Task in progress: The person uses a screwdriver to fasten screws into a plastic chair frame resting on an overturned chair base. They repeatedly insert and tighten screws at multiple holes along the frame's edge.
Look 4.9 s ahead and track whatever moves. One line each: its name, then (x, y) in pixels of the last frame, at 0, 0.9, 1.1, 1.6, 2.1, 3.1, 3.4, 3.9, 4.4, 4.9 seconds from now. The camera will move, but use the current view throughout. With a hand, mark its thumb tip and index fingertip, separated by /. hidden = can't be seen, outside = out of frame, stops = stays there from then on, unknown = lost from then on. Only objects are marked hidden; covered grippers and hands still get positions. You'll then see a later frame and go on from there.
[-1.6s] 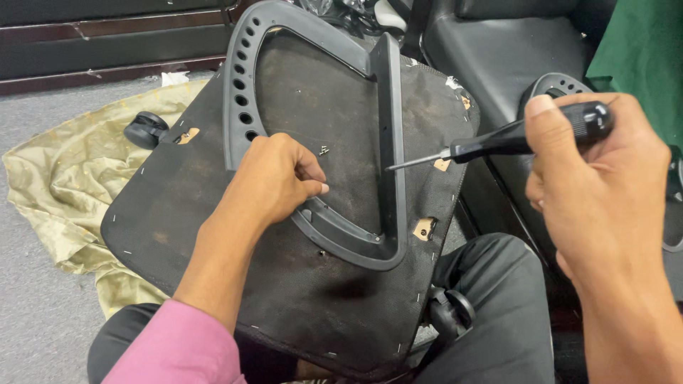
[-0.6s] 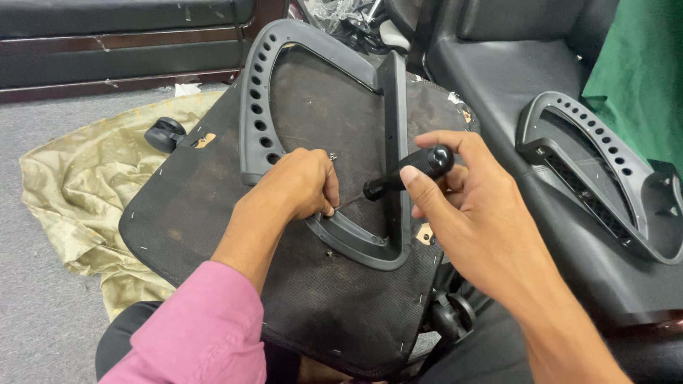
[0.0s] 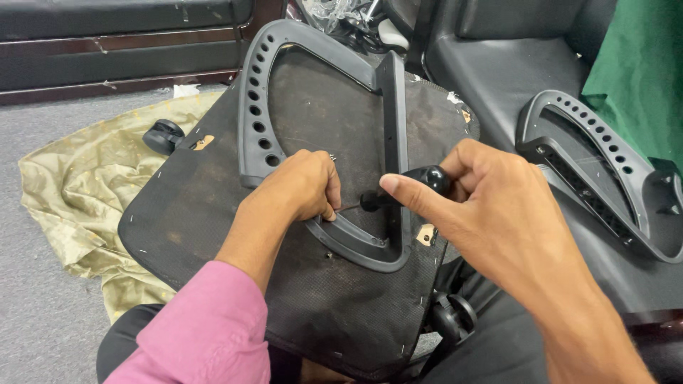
black-handled screwdriver: (382, 196) (380, 184) (373, 174) (409, 205) (422, 266) (422, 262) (420, 261) (420, 216) (409, 190) (369, 185)
right hand: (420, 202)/(462, 202) (382, 157)/(427, 197) (379, 173)/(379, 153) (454, 157)/(437, 165) (458, 154)/(436, 166) (473, 165)/(438, 187) (467, 221)/(454, 258) (450, 227)/(449, 212) (426, 195)/(440, 163) (371, 155)/(381, 141)

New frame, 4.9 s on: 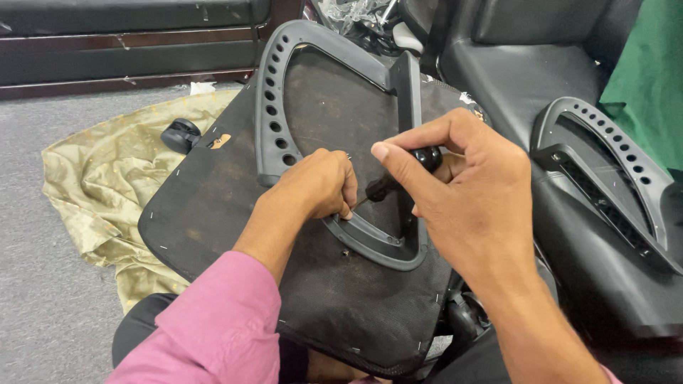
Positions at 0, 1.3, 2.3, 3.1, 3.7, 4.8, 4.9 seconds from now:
black-handled screwdriver: (384, 187) (384, 184) (388, 193) (399, 178) (386, 196) (412, 185) (413, 182)
right hand: (388, 156)/(398, 143) (393, 170)/(410, 135) (395, 169)/(410, 160) (387, 178)/(398, 144) (389, 176)/(393, 173) (430, 169)/(449, 174) (414, 165)/(422, 145)

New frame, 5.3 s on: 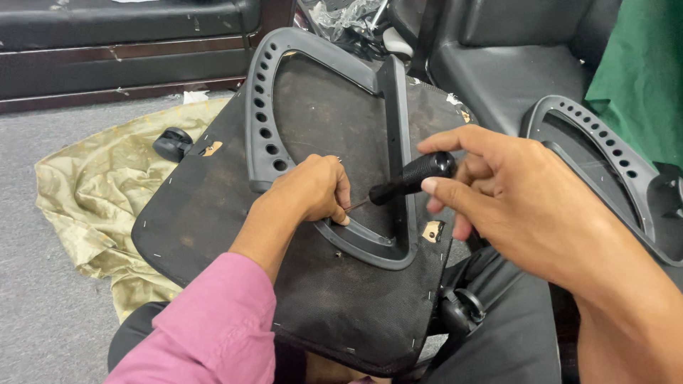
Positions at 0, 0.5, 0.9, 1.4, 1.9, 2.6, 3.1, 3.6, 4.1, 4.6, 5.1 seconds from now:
black-handled screwdriver: (400, 185) (408, 193) stops
right hand: (415, 180)/(420, 150) (438, 183)/(463, 203) (433, 190)/(467, 225) (420, 202)/(437, 183) (438, 195)/(466, 196) (438, 200)/(465, 190) (424, 199)/(446, 194) (436, 191)/(459, 196) (435, 193)/(459, 210) (438, 202)/(462, 183) (434, 190)/(455, 197)

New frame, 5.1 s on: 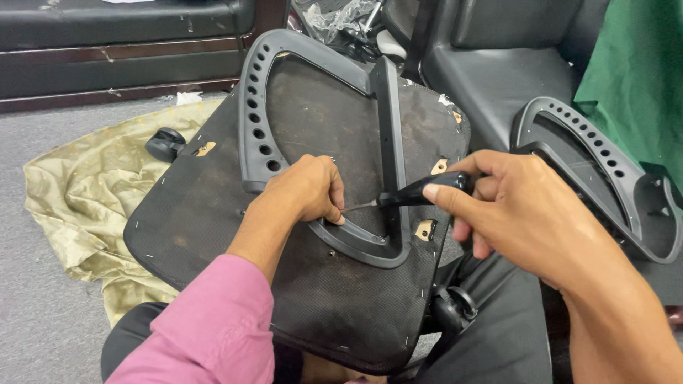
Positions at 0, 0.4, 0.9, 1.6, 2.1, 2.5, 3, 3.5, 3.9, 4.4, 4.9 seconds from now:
black-handled screwdriver: (406, 195) (405, 194) (409, 194) (404, 194) (406, 199) (404, 197) (406, 198) (401, 195) (399, 196) (412, 188) (446, 182)
left hand: (339, 223)/(338, 211) (338, 224)/(336, 210) (340, 225)/(337, 210) (340, 224)/(338, 211) (340, 224)/(338, 213) (340, 225)/(339, 211) (341, 223)/(339, 212) (338, 225)/(337, 211) (340, 225)/(337, 210) (342, 212)/(342, 197) (330, 186)/(335, 176)
right hand: (428, 188)/(450, 195) (424, 195)/(443, 188) (426, 183)/(446, 178) (419, 182)/(439, 182) (436, 190)/(467, 213) (425, 196)/(452, 190) (418, 189)/(442, 177) (420, 183)/(450, 182) (414, 185)/(443, 204) (428, 181)/(442, 183) (464, 153)/(478, 180)

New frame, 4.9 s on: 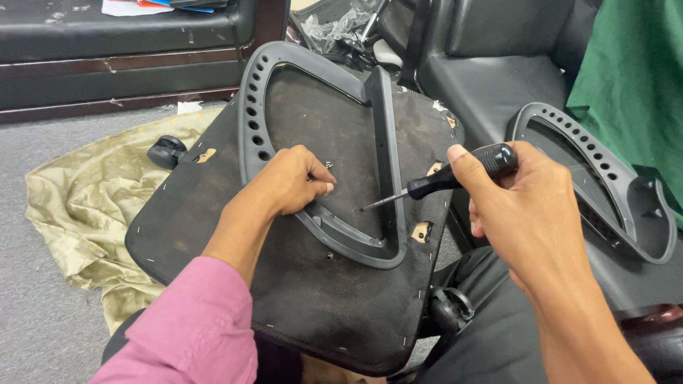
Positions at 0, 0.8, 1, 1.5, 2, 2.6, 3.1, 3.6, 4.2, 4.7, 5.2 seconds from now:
black-handled screwdriver: (438, 182) (433, 180) (424, 195) (417, 201) (411, 196) (411, 192) (412, 187) (430, 178) (393, 183) (388, 183) (383, 187)
small metal screw: (362, 209) (348, 189) (339, 193) (339, 167) (334, 160) (332, 164) (335, 169) (345, 191) (329, 215) stops
left hand: (327, 188)/(331, 178) (328, 190)/(338, 183) (326, 191)/(336, 183) (332, 166)/(336, 161) (328, 159)/(332, 154) (327, 165)/(332, 159) (325, 172)/(336, 159) (322, 192)/(335, 174) (319, 211)/(335, 212) (325, 215)/(335, 212) (323, 217)/(335, 214)
right hand: (454, 154)/(469, 180) (483, 151)/(473, 182) (476, 171)/(465, 196) (468, 201)/(454, 218) (461, 199)/(444, 212) (465, 193)/(450, 211) (470, 180)/(457, 200) (476, 147)/(472, 171) (407, 152)/(420, 169) (401, 152)/(414, 170) (396, 155)/(409, 173)

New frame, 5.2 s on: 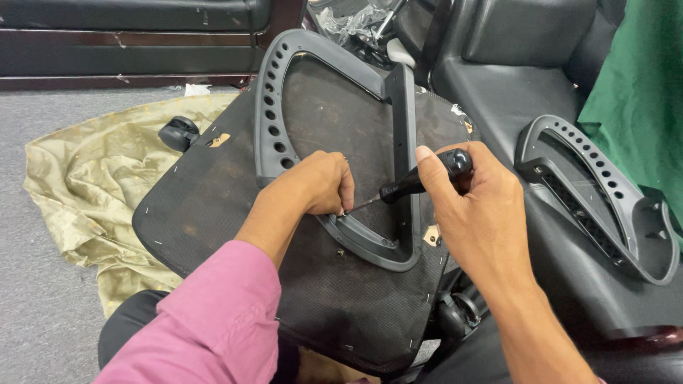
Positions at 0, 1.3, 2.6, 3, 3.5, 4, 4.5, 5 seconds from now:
black-handled screwdriver: (406, 186) (403, 190) (419, 192) (434, 197) stops
left hand: (335, 212)/(346, 209) (339, 214)/(346, 208) (333, 217)/(341, 208) (334, 219)/(339, 214) (347, 217)/(347, 216) (353, 217)/(354, 215) stops
right hand: (423, 154)/(433, 173) (415, 161)/(426, 175) (435, 181)/(453, 186) (455, 178)/(470, 193) (459, 173)/(475, 187) (458, 174)/(472, 188) stops

